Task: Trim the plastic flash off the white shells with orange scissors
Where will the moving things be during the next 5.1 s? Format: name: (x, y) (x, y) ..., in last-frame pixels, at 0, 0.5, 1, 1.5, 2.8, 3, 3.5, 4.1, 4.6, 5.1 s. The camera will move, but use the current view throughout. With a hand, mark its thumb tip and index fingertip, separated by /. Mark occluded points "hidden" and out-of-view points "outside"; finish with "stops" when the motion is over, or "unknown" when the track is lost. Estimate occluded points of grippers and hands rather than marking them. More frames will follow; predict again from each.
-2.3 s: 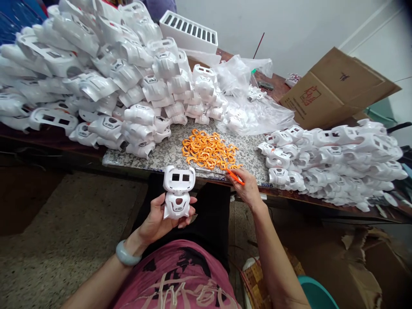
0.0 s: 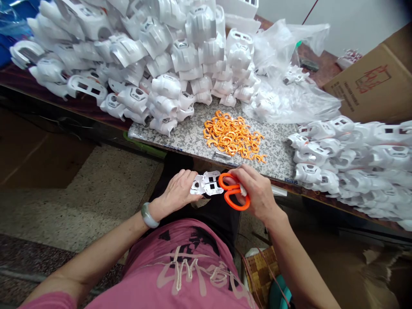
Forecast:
orange-handled scissors: (236, 191) (230, 196) (236, 196) (281, 166) (268, 139) (271, 137) (253, 128) (244, 130) (242, 180) (223, 200)
white plastic toy shell: (206, 184) (205, 185) (204, 186) (202, 183) (198, 181) (199, 181) (198, 182) (198, 183) (206, 172) (207, 171)
left hand: (202, 195)/(198, 182) (202, 196)/(197, 183) (201, 195)/(196, 184) (197, 187)/(203, 187) (191, 180)/(210, 188) (192, 180)/(211, 189) (192, 180)/(210, 189) (192, 181)/(211, 190) (193, 169)/(219, 181) (190, 168)/(220, 173)
right hand: (228, 180)/(226, 180) (226, 185)/(224, 184) (232, 183)/(229, 183) (268, 159)/(265, 167) (262, 140)/(265, 149) (263, 134)/(267, 147) (249, 130)/(246, 129) (245, 133)/(244, 131) (234, 173)/(229, 167) (219, 192)/(213, 184)

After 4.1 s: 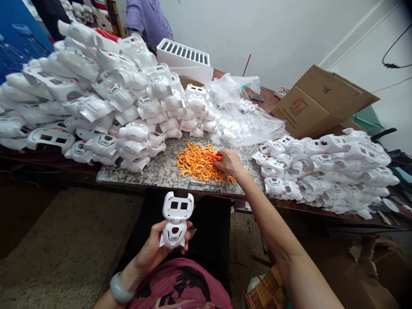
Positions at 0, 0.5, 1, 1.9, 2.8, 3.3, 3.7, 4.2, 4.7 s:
orange-handled scissors: (215, 157) (213, 211) (198, 237) (202, 250) (200, 249) (197, 249) (205, 248) (207, 248) (204, 249)
white plastic toy shell: (176, 220) (182, 207) (183, 206) (184, 207) (184, 205) (184, 207) (184, 206) (186, 207) (188, 208)
left hand: (170, 219)/(191, 225) (168, 207)/(196, 213) (164, 207)/(196, 205) (165, 208)/(197, 208) (169, 205)/(198, 211) (170, 206)/(196, 211) (170, 204)/(193, 208) (171, 205)/(194, 217) (174, 206)/(196, 220)
right hand: (217, 160)/(216, 158) (205, 205)/(201, 199) (193, 228)/(188, 220) (196, 234)/(186, 221) (195, 239)/(185, 214) (198, 238)/(183, 216) (200, 237)/(188, 214) (202, 237)/(190, 216) (205, 241)/(184, 218)

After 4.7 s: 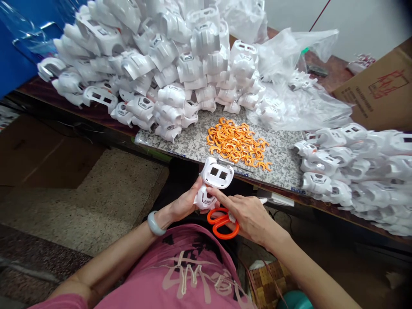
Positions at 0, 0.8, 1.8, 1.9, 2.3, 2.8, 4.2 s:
orange-handled scissors: (224, 222) (226, 231) (258, 217) (304, 206) (293, 200) (279, 210) (258, 218)
white plastic toy shell: (214, 182) (204, 186) (212, 182) (214, 182) (219, 184) (220, 189) (214, 194)
small orange curved clip: (207, 187) (202, 190) (211, 186) (212, 186) (216, 190) (216, 195) hidden
left hand: (201, 177)/(219, 195) (189, 178)/(212, 196) (198, 176)/(221, 193) (198, 175)/(224, 192) (203, 179)/(228, 193) (204, 184)/(228, 202) (204, 185)/(222, 204)
right hand: (225, 216)/(209, 190) (222, 219)/(211, 195) (239, 206)/(227, 196) (276, 196)/(256, 202) (284, 189)/(260, 204) (264, 200)/(251, 217) (248, 215)/(233, 221)

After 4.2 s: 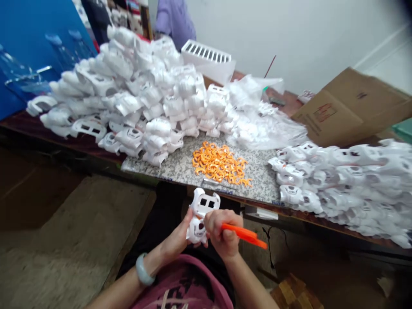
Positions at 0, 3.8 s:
orange-handled scissors: (239, 233) (295, 171)
white plastic toy shell: (203, 215) (251, 154)
left hand: (192, 207)/(212, 224) (207, 207)/(213, 216)
right hand: (229, 231)/(219, 240) (296, 163)/(294, 158)

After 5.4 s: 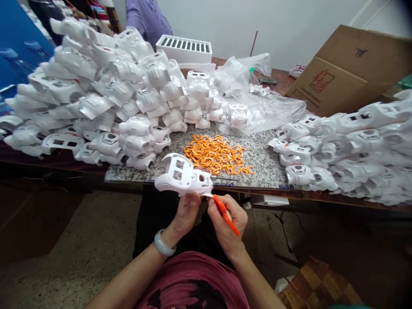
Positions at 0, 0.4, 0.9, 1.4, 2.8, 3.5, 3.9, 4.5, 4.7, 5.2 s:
orange-handled scissors: (224, 213) (258, 184) (255, 185) (269, 215) (230, 225) (226, 229) (218, 235) (271, 187) (268, 182) (251, 180)
white plastic toy shell: (185, 178) (189, 186) (196, 197) (206, 212) (204, 217) (204, 218) (204, 218) (200, 218) (193, 216) (187, 219)
thin metal tool: hidden (231, 177) (231, 187) (231, 201) hidden hidden hidden hidden hidden (224, 179)
left hand: (197, 190)/(208, 181) (179, 195)/(204, 195) (183, 201)/(209, 213) (203, 228)/(199, 208) (200, 229)/(194, 213) (202, 231)/(194, 214) (204, 229)/(195, 215) (198, 230)/(194, 212) (186, 220)/(198, 224) (179, 221)/(202, 224)
right hand: (211, 205)/(209, 206) (247, 180)/(246, 179) (245, 184)/(246, 185) (252, 204)/(252, 204) (221, 212)/(221, 209) (218, 220)/(219, 216) (213, 222)/(214, 221) (255, 182)/(259, 189) (252, 178)/(257, 188) (241, 179)/(244, 186)

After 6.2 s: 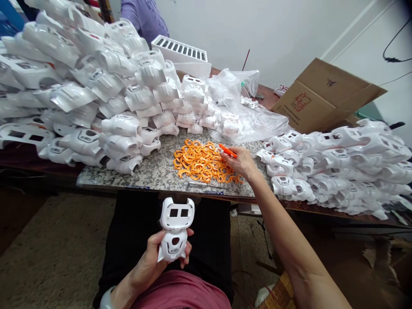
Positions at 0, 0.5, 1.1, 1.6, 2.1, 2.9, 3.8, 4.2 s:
orange-handled scissors: (227, 151) (225, 153) (207, 260) (200, 262) (203, 271) (195, 268) (204, 267) (204, 266)
white plastic toy shell: (176, 228) (175, 228) (181, 220) (183, 223) (183, 223) (181, 221) (188, 221) (189, 223)
left hand: (166, 228)/(191, 234) (165, 227)/(191, 232) (164, 221)/(197, 222) (166, 224)/(199, 227) (165, 223)/(199, 224) (166, 220)/(195, 227) (174, 221)/(202, 228) (173, 221)/(201, 230)
right hand: (222, 153)/(226, 160) (220, 156)/(223, 160) (195, 241)/(188, 235) (193, 243)/(187, 234) (192, 255)/(185, 238) (187, 264)/(182, 227) (196, 267)/(188, 234) (195, 271)/(187, 236)

